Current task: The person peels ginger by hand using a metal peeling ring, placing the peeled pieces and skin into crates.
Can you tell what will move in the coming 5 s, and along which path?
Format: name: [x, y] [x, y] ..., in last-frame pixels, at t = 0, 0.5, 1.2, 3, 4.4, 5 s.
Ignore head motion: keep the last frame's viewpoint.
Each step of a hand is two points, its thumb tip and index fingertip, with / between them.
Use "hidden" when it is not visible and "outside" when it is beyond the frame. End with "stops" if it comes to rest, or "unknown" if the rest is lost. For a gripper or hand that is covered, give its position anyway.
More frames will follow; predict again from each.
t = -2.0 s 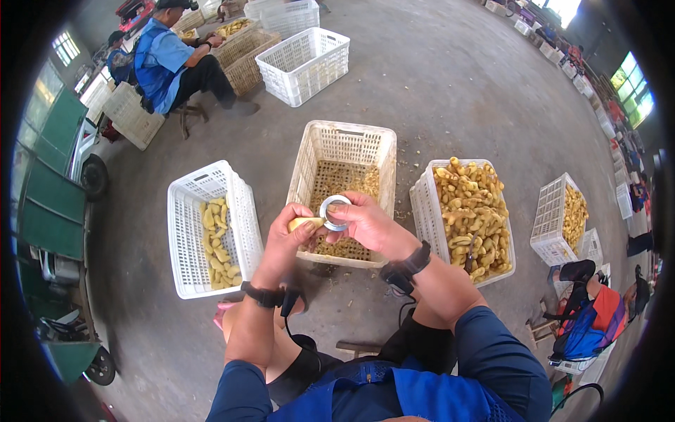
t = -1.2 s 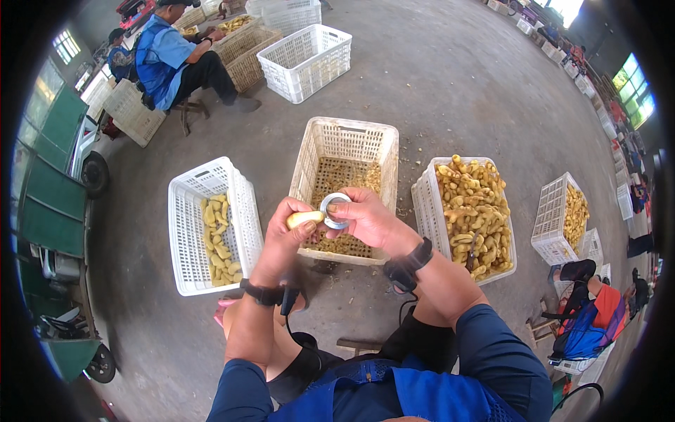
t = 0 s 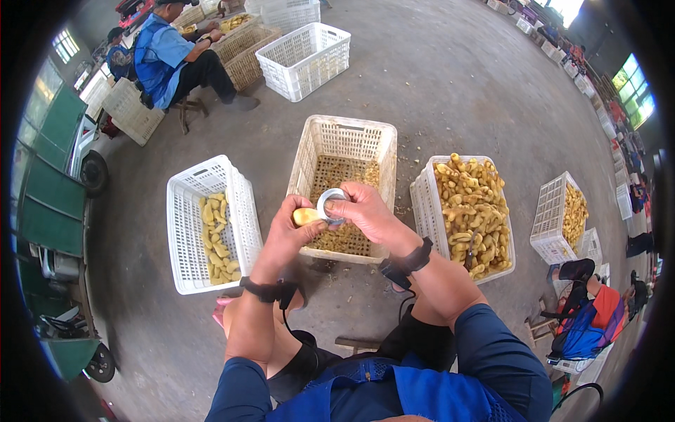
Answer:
piece of ginger: [306, 215] [296, 199] [310, 218] [304, 223] [313, 224] [314, 225]
metal peeling ring: [334, 206] [329, 205] [326, 208] [333, 196] [345, 186] [339, 188]
left hand: [323, 223]/[310, 208] [298, 200]/[295, 186] [298, 194]/[317, 205] [297, 203]/[311, 216] [299, 204]/[320, 222] [299, 201]/[329, 219]
right hand: [329, 204]/[329, 205] [325, 201]/[329, 204] [319, 209]/[324, 209] [332, 193]/[333, 194] [334, 189]/[337, 189] [330, 193]/[332, 192]

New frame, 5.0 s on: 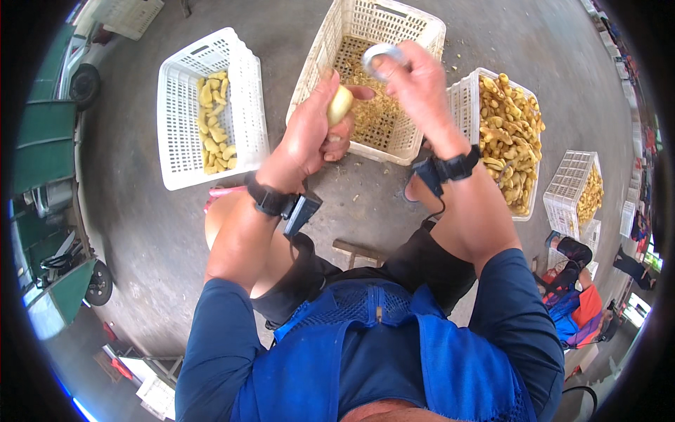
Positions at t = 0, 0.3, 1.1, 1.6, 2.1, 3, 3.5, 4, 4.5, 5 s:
piece of ginger: [340, 104] [335, 99] [330, 96] [331, 96] [322, 91] [325, 93] [333, 98] [326, 97] [330, 105] [331, 103]
metal peeling ring: [383, 62] [365, 82] [380, 69] [397, 62] [383, 71] [388, 65] [360, 83] [378, 68] [354, 87] [356, 87]
left hand: [325, 70]/[362, 99] [321, 66]/[356, 98] [313, 62]/[350, 90] [318, 65]/[344, 98] [302, 66]/[333, 94] [308, 66]/[331, 90] [322, 67]/[339, 91] [312, 70]/[336, 93] [320, 72]/[338, 91] [319, 75]/[338, 95]
right hand: [369, 67]/[371, 67] [355, 82]/[363, 88] [374, 64]/[375, 68] [385, 60]/[387, 63] [373, 67]/[378, 71] [376, 62]/[380, 65] [351, 83]/[358, 83] [368, 68]/[374, 69] [345, 88]/[356, 91] [349, 86]/[359, 83]

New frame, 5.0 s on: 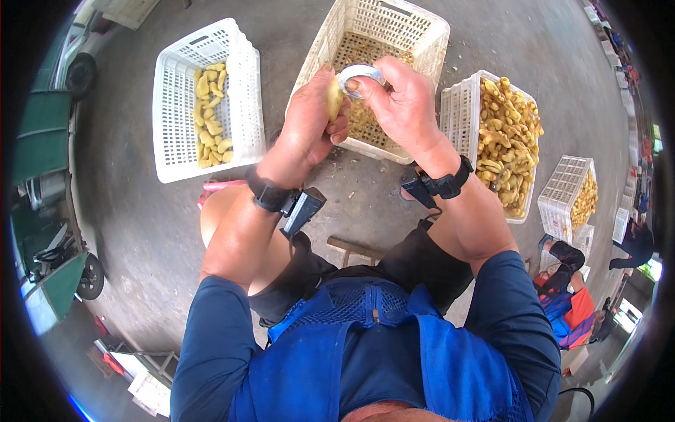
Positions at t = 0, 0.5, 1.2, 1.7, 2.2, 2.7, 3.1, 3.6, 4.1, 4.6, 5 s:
piece of ginger: [334, 98] [334, 92] [337, 96] [335, 98] [336, 98] [332, 100] [334, 107] [331, 95] [337, 103] [345, 86] [344, 99]
metal peeling ring: [362, 82] [372, 77] [368, 80] [361, 81] [361, 78] [364, 84] [362, 84] [376, 76] [366, 84] [374, 76] [371, 81]
left hand: [323, 68]/[342, 90] [320, 65]/[343, 88] [328, 66]/[343, 86] [327, 69]/[343, 86] [325, 72]/[342, 86] [327, 71]/[345, 84] [334, 78]/[353, 91] [327, 73]/[345, 89] [333, 79]/[356, 94] [351, 92]/[360, 99] [355, 114]/[357, 110]
right hand: [355, 81]/[365, 79] [363, 78]/[368, 79] [357, 80]/[364, 81] [353, 82]/[359, 83] [361, 72]/[368, 68] [353, 86]/[358, 82] [353, 83]/[360, 78] [371, 72]/[371, 69] [360, 82]/[366, 82] [365, 74]/[370, 74] [363, 81]/[364, 77]

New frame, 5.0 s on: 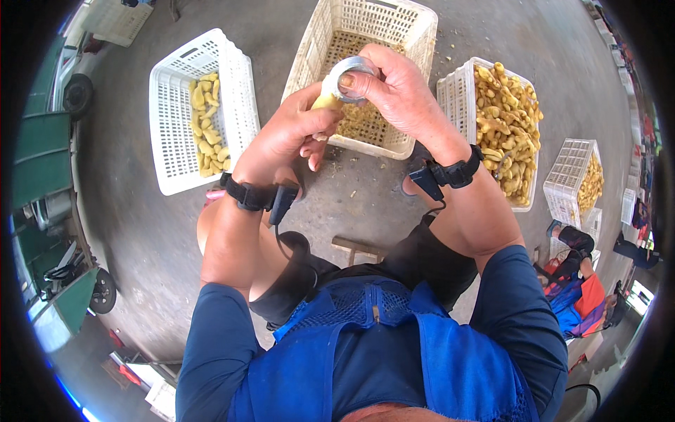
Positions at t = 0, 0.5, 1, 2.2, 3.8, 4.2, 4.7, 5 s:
piece of ginger: [327, 101] [326, 107] [329, 102] [342, 121] [332, 93] [320, 102] [324, 110] [323, 111]
metal peeling ring: [353, 80] [349, 91] [355, 82] [375, 83] [359, 73] [351, 83] [351, 96] [351, 96]
left hand: [338, 115]/[342, 111] [340, 120]/[347, 112] [336, 122]/[350, 116] [339, 141]/[367, 140] [341, 105]/[349, 102] [350, 121]/[347, 111] [353, 132]/[354, 119] [354, 130]/[355, 118]
right hand: [345, 81]/[347, 76] [342, 89]/[345, 84] [347, 80]/[353, 78] [365, 76]/[371, 79] [350, 77]/[351, 73] [342, 89]/[344, 86] [339, 101]/[345, 98] [344, 97]/[353, 96]

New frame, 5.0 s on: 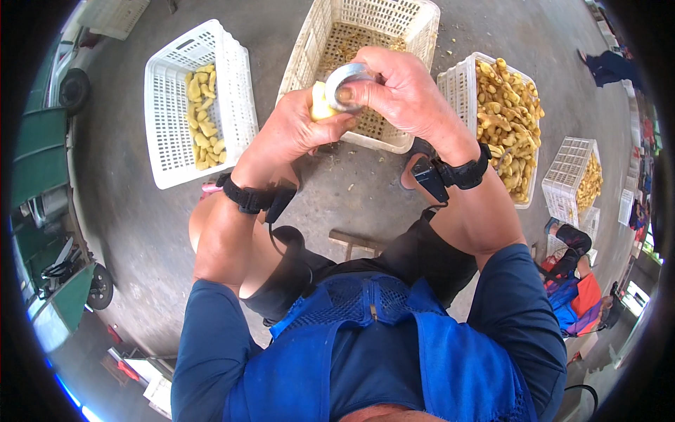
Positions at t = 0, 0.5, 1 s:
metal peeling ring: [351, 88] [362, 67] [343, 85]
left hand: [354, 122]/[355, 110] [310, 68]/[340, 99] [314, 70]/[335, 89]
right hand: [344, 88]/[353, 87] [354, 65]/[350, 63] [334, 83]/[336, 76]

